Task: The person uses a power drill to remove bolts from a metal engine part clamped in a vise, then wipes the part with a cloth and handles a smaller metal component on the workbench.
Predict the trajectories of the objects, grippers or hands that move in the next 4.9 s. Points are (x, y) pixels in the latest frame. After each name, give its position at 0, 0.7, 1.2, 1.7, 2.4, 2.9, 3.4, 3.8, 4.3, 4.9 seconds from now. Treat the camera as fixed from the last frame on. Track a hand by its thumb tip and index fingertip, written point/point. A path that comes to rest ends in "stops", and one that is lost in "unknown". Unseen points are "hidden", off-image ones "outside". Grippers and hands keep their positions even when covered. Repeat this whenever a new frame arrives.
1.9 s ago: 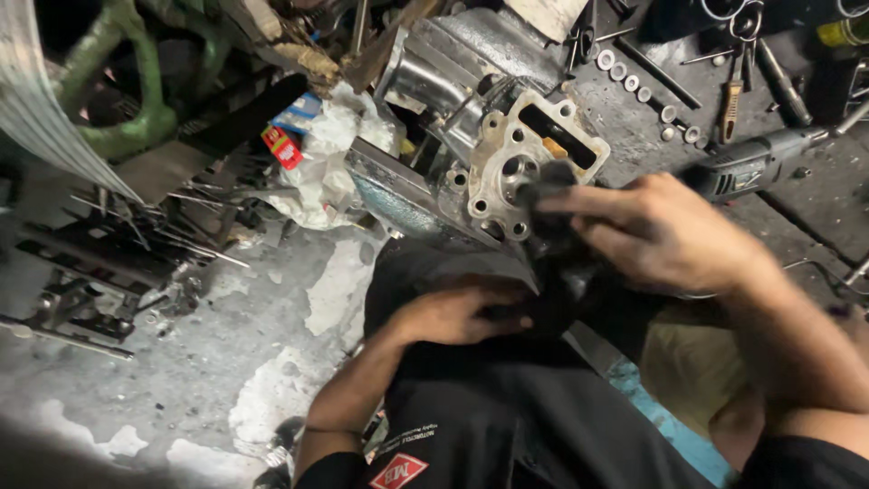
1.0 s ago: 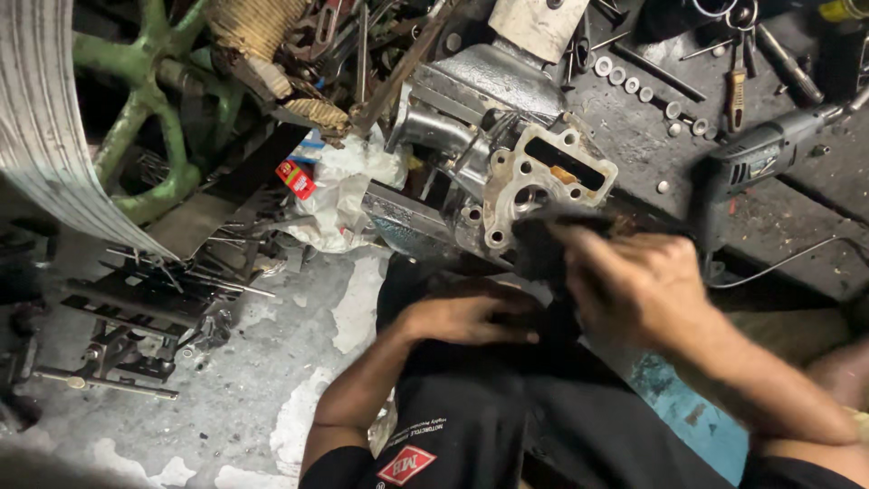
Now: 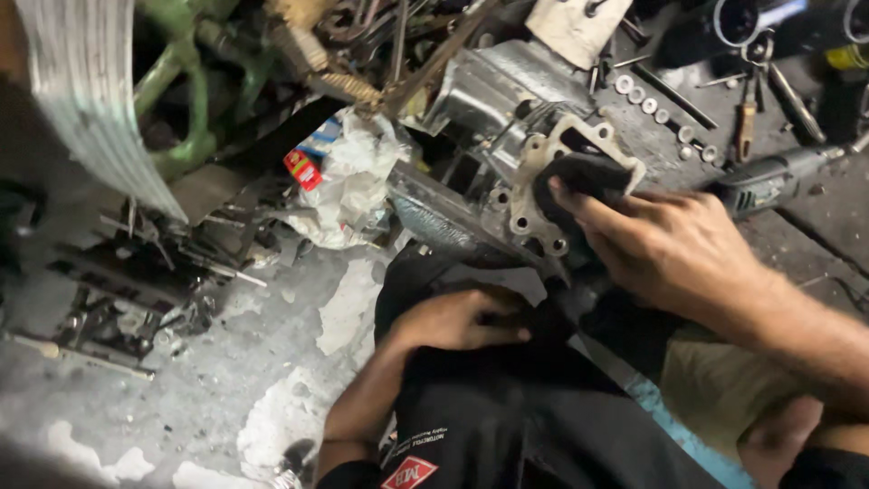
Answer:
black cloth rag: (577, 204) (658, 280) (524, 322) (605, 353) (601, 272) (604, 237) (594, 239) (584, 262) (581, 249) (586, 259)
left hand: (521, 341)/(525, 318) (525, 354)/(517, 306) (514, 348)/(502, 322) (625, 387)/(622, 368) (568, 346)/(549, 321) (553, 343)/(542, 321) (557, 351)/(546, 333) (566, 343)/(558, 320) (542, 347)/(536, 328) (552, 349)/(542, 329)
right hand: (604, 235)/(572, 190) (735, 252)/(702, 201) (584, 384)/(547, 372) (625, 383)/(611, 334) (614, 227)/(602, 205) (631, 179)/(613, 179) (616, 195)/(586, 186) (608, 222)/(610, 197) (606, 214)/(591, 183) (618, 198)/(594, 176)

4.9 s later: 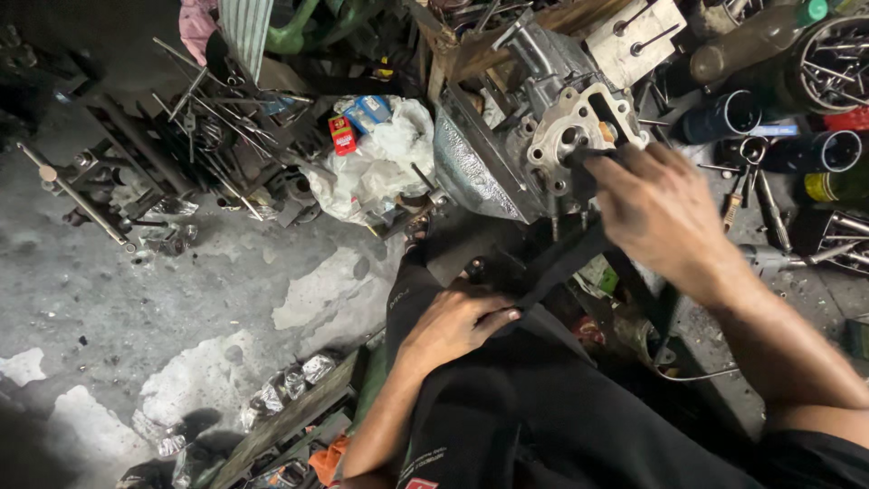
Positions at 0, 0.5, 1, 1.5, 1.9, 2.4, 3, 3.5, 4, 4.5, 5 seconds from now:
black cloth rag: (570, 251) (574, 248) (577, 259) (566, 254) (507, 264) (535, 261) (692, 140) (667, 156) stops
steel engine valve: (649, 42) (649, 42) (649, 42) (649, 42) (649, 42) (649, 42) (649, 42) (662, 63) (682, 95) (586, 148) (578, 136)
left hand: (514, 319)/(510, 306) (505, 318)/(508, 304) (510, 318)/(515, 300) (503, 324)/(510, 304) (496, 295)/(495, 285) (562, 326)/(558, 297) (482, 315)/(489, 295) (490, 307)/(500, 297) (527, 293)/(534, 304) (531, 297)/(542, 315) (526, 308)/(534, 323)
right hand: (615, 195)/(600, 173) (614, 192)/(597, 180) (638, 232)/(613, 187) (582, 172)/(579, 159) (539, 306)/(538, 278) (586, 299)/(572, 276) (669, 206)/(669, 159) (706, 45)/(710, 51) (668, 145)/(726, 107) (604, 178)/(613, 161) (585, 180)/(591, 154)

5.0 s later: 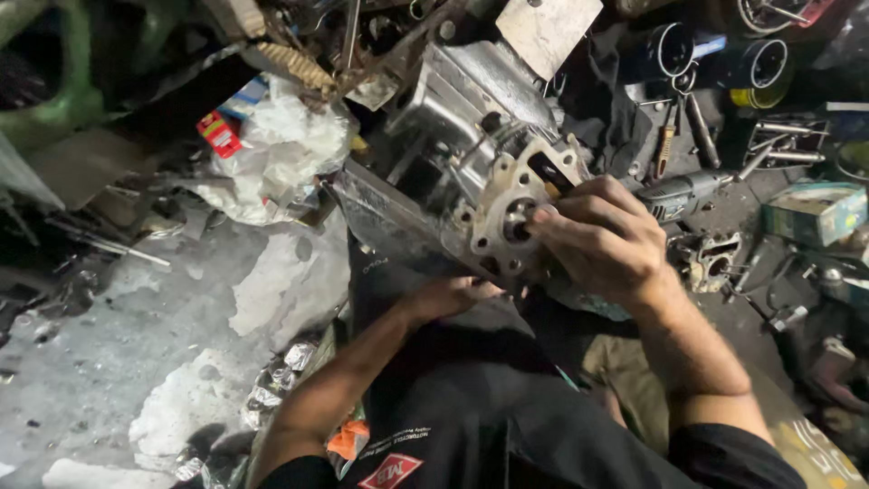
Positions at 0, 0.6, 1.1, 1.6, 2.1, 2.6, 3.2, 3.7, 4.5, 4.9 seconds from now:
small beige cylinder head: (709, 261) (709, 261) (709, 261) (709, 261) (709, 261) (709, 261) (709, 261) (705, 261) (712, 242) (714, 243)
steel engine valve: hidden hidden hidden hidden (740, 272) (740, 272) (707, 264) (713, 272) (732, 300) (763, 302)
left hand: (490, 289)/(499, 297) (451, 248)/(479, 202) (442, 236)/(460, 202) (390, 232)/(412, 212) (383, 223)/(407, 209) (497, 245)/(516, 239) (658, 243)/(653, 247) (674, 294)/(707, 233) (670, 264)/(697, 267) (724, 301)/(748, 294)
right hand: (536, 229)/(541, 219) (543, 248)/(512, 223) (523, 255)/(510, 229) (476, 273)/(485, 235) (466, 270)/(479, 228) (635, 269)/(647, 247) (692, 263)/(710, 261) (696, 267)/(716, 266) (710, 294)/(737, 296) (732, 303)/(763, 307)

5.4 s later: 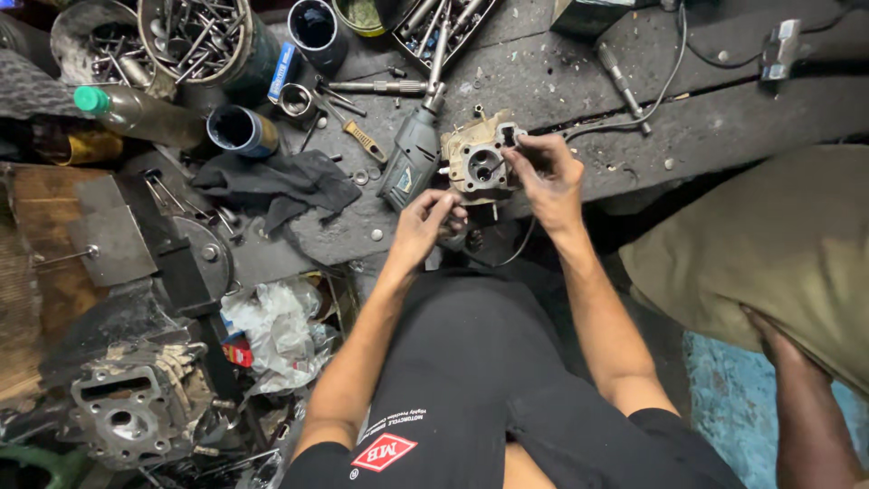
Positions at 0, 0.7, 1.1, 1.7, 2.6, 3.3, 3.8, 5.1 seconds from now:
small beige cylinder head: (482, 158) (483, 156) (498, 147) stops
left hand: (450, 198)/(458, 199) (473, 202)/(445, 171) (477, 181)/(452, 149) (478, 179)/(461, 159) (479, 176)/(461, 158) (483, 178)/(461, 161) stops
right hand: (510, 153)/(521, 141) (497, 173)/(490, 158) (506, 179)/(498, 158) (506, 180)/(498, 159) (495, 175)/(498, 160) (506, 160)/(511, 153) (497, 172)/(501, 163) (496, 167)/(507, 152)

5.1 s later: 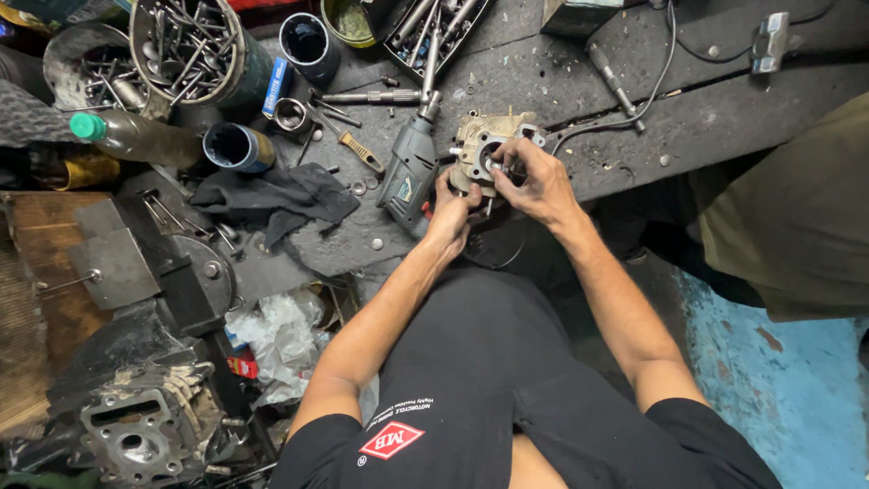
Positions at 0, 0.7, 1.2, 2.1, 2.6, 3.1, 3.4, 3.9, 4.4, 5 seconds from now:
small beige cylinder head: (497, 151) (498, 149) (500, 154) (490, 186) (494, 176) (498, 175) stops
steel engine valve: (494, 163) (493, 162) (633, 108) (491, 176) (491, 172) stops
left hand: (481, 189)/(458, 166) (484, 187)/(466, 160) (481, 190)/(463, 169) (470, 234)/(458, 191) (476, 220)/(460, 187) (481, 218)/(464, 188) stops
right hand: (493, 170)/(503, 156) (496, 175)/(500, 162) (690, 101)/(713, 110) (498, 186)/(504, 171) (497, 194)/(491, 169) (498, 190)/(496, 173) (497, 187)/(496, 171) (499, 187)/(499, 162) stops

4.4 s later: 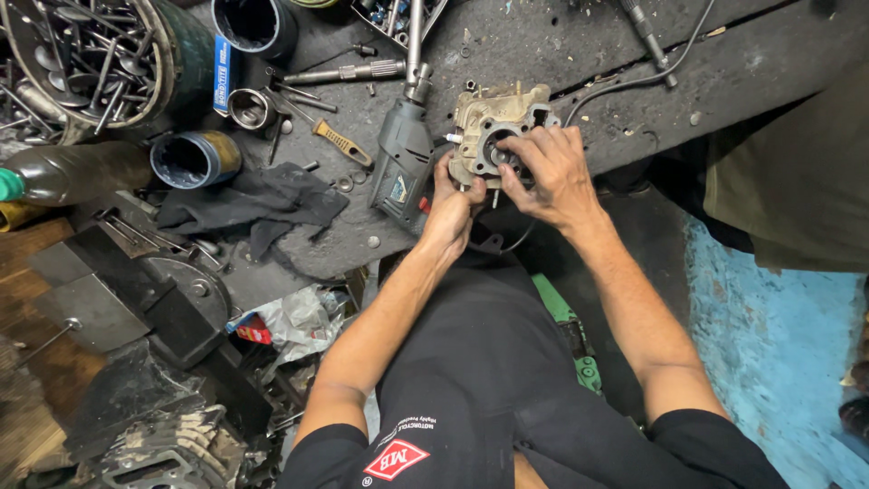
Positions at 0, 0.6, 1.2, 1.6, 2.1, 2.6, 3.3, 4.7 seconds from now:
small beige cylinder head: (501, 133) (500, 132) (500, 132) (501, 130) (501, 129) (501, 123) (514, 122) (524, 120)
steel engine valve: (502, 153) (501, 153) (502, 153) (501, 153) (501, 152) (502, 151) (604, 119) (572, 33)
left hand: (485, 185)/(462, 151) (486, 183)/(461, 151) (484, 188)/(456, 149) (485, 188)/(457, 148) (485, 182)/(457, 144) (487, 171)/(457, 138) (558, 164)/(498, 81) (481, 170)/(441, 126)
right hand: (504, 168)/(504, 144) (502, 168)/(505, 145) (503, 166)/(504, 144) (503, 167)/(506, 146) (505, 165)/(505, 145) (505, 167)/(509, 142) (586, 109)/(600, 97) (570, 105)/(585, 109)

